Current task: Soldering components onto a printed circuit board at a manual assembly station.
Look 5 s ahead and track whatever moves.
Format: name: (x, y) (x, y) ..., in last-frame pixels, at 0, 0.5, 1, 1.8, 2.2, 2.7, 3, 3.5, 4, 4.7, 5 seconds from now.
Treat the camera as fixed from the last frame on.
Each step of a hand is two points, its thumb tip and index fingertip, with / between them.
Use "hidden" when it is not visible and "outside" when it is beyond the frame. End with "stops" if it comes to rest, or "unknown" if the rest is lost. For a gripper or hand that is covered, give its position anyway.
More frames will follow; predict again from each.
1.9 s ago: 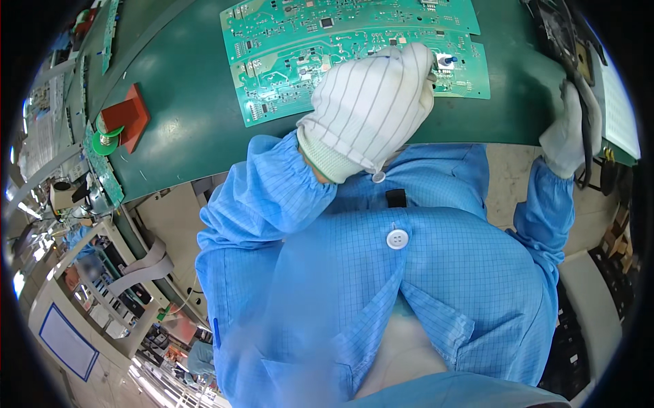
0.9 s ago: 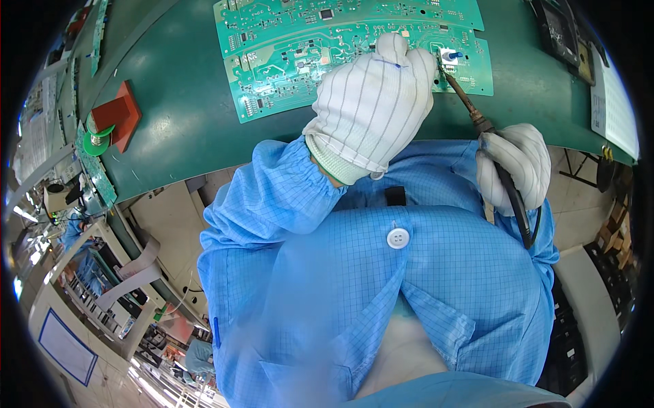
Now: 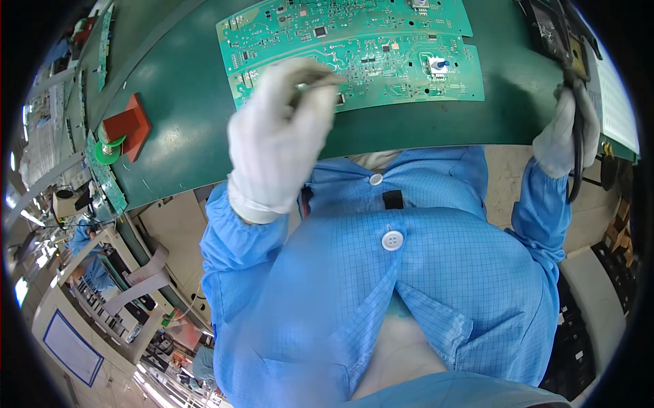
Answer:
soldering iron: (572, 87) (567, 80) (558, 72) (537, 108) (496, 117) (537, 93) (532, 93) (572, 63) (576, 64) (553, 107) (570, 85)
solder wire: hidden hidden (94, 198) hidden hidden (423, 131) (419, 138) (436, 96) (432, 111) (409, 131) (415, 119)
left hand: (324, 90)/(322, 78) (124, 154)/(122, 143) (95, 213)/(92, 196) unknown
right hand: (559, 93)/(559, 78) (556, 87)/(558, 74) (546, 80)/(548, 65) (507, 93)/(515, 76) (428, 118)/(473, 88) (504, 87)/(530, 65) (493, 82)/(525, 64) (553, 53)/(543, 28) (565, 64)/(552, 39) (529, 109)/(551, 95) (545, 81)/(562, 73)

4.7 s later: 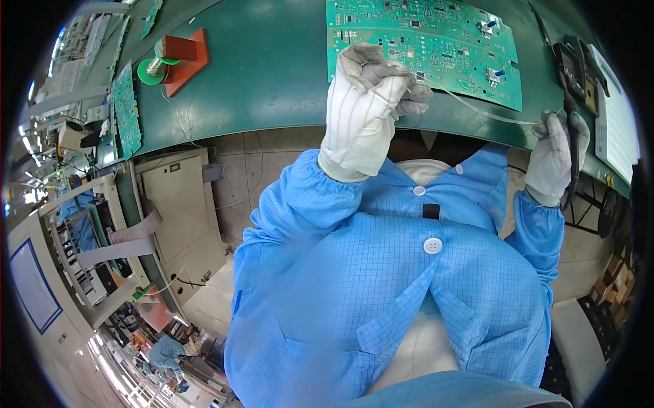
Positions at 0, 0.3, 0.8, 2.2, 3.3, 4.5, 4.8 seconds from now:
soldering iron: (570, 117) (583, 106) (563, 104) (560, 84) (469, 71) (528, 59) (583, 92)
solder wire: (472, 108) (476, 101) (488, 136) (319, 4) (371, 50) (364, 32) (366, 22)
green circuit board: (427, 19) (427, 19) (427, 19) (417, 15) (435, 27) (437, 27) (445, 28)
green circuit board: (431, 60) (431, 60) (431, 60) (420, 66) (450, 80) (457, 80) (462, 82)
left hand: (405, 75)/(377, 52) (386, 119)/(386, 86) (432, 157)/(440, 113) (318, 8)/(310, 22) (358, 55)/(343, 57) (383, 68)/(359, 46) (386, 70)/(364, 38)
right hand: (554, 117)/(569, 110) (565, 102)/(577, 97) (541, 110)/(556, 100) (566, 103)/(567, 94) (482, 102)/(490, 81) (536, 81)/(536, 69) (580, 108)/(582, 100)

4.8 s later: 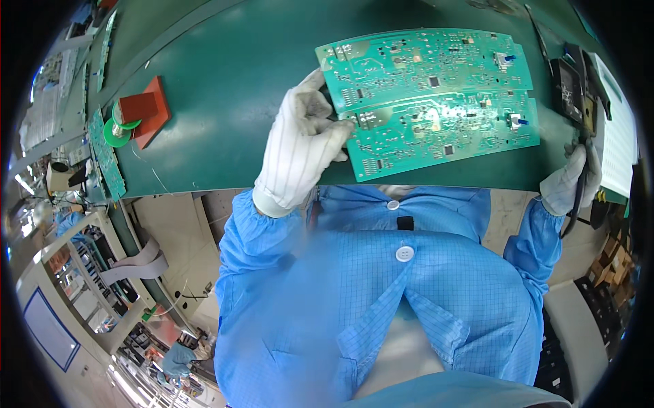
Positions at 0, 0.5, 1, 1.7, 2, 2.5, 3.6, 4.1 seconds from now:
soldering iron: (587, 138) (614, 117) (604, 92) (604, 92) (604, 92) (604, 92) hidden hidden
solder wire: (327, 63) (303, 65) (279, 68) (282, 70) (306, 56) (309, 60) (94, 102) hidden
green circuit board: (424, 63) (410, 53) (420, 58) (445, 101) (437, 99) (444, 108) (485, 111) (377, 220)
green circuit board: (441, 128) (418, 119) (424, 127) (449, 136) (442, 138) (443, 153) (488, 158) (569, 181)
left hand: (351, 126)/(327, 81) (298, 110)/(280, 96) (308, 120)/(276, 110) (321, 105)/(294, 98) (320, 93)/(307, 76) (319, 93)/(304, 67) (202, 144)/(159, 151) unknown
right hand: (580, 148)/(583, 137) (630, 160)/(628, 150) (568, 127)/(567, 109) (539, 129)/(542, 109) (533, 127)/(539, 109) (533, 133)/(538, 114) (616, 184)/(620, 146) unknown

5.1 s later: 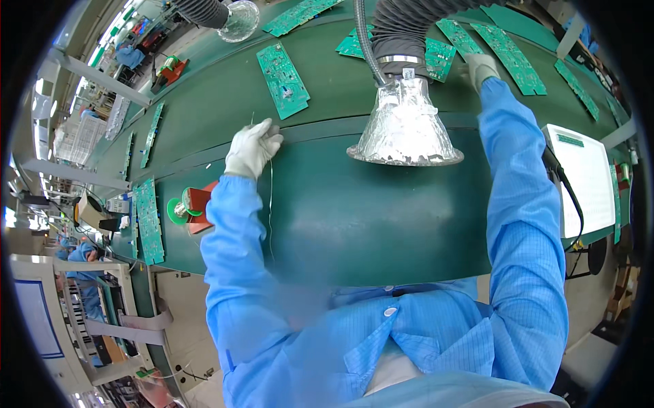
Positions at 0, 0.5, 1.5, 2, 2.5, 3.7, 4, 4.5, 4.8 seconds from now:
solder wire: (271, 168) (350, 206) (350, 216) (277, 163) hidden (397, 191) (399, 196) (415, 202) (432, 222)
green double circuit board panel: (427, 56) (463, 67) (428, 225) (357, 218) (370, 224) stops
rotary encoder with blue shaft: hidden hidden hidden hidden (501, 199) (418, 199) stops
left hand: (235, 157)/(236, 154) (365, 236)/(351, 232) (361, 262)/(350, 241) (283, 207)/(277, 191) (389, 253)/(397, 255) (404, 226)/(394, 212) (394, 223)/(387, 213) (404, 227)/(399, 215) (414, 238)/(419, 225)
right hand: (422, 56)/(428, 57) (492, 54)/(486, 52) (557, 125)/(561, 123) (538, 107)/(540, 112) (522, 194)/(521, 185) (417, 201)/(416, 191) (415, 203)/(416, 191) (413, 198)/(415, 187) (424, 195)/(428, 180)

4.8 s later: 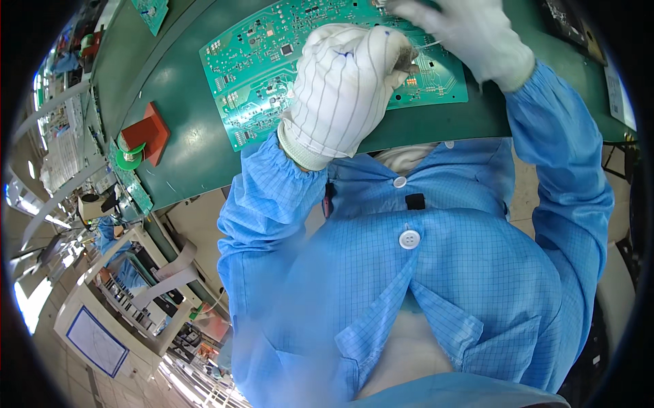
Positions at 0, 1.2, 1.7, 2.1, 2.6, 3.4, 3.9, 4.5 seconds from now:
soldering iron: hidden (596, 73) (473, 74) (465, 74) (466, 74) (463, 75) (476, 77) (488, 71)
solder wire: (427, 46) (352, 10) hidden hidden hidden outside outside outside
rotary encoder with blue shaft: (382, 5) (398, 7) stops
left hand: (401, 72)/(400, 48) (292, 14)/(289, 23) outside outside outside (376, 2)/outside (396, 11)/(344, 6) (403, 4)/(360, 4)
right hand: (403, 3)/outside (595, 97)/(598, 78) (474, 77)/(487, 60) (472, 76)/(477, 58) (471, 76)/(477, 57) (468, 75)/(476, 58) (477, 77)/(489, 61) (484, 73)/(495, 60)

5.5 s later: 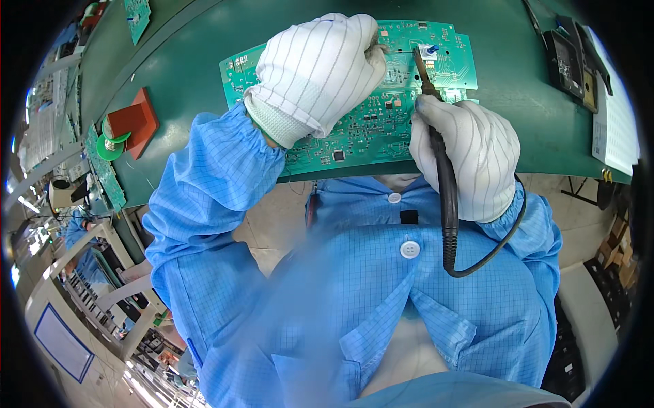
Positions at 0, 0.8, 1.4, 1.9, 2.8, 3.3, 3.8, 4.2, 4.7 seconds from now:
soldering iron: (434, 112) (435, 103) (423, 107) (425, 99) (494, 82) (496, 84) (484, 88) (484, 95) (485, 100)
solder wire: (399, 52) (403, 47) (424, 11) (415, 6) (385, 56) (389, 55) (391, 57) (393, 61) (393, 66)
left hand: (370, 49)/(361, 42) (381, 48)/(373, 39) (406, 25)/(397, 11) (433, 34)/(370, 20) (364, 63)/(348, 61) (369, 55)/(354, 52) (366, 54)/(354, 49) (371, 57)/(360, 51) (366, 63)/(358, 57)
right hand: (424, 130)/(426, 98) (431, 117)/(429, 86) (419, 115)/(416, 99) (424, 113)/(421, 89) (487, 94)/(493, 81) (502, 104)/(501, 91) (487, 110)/(490, 99) (483, 119)/(488, 106) (484, 126)/(488, 111)

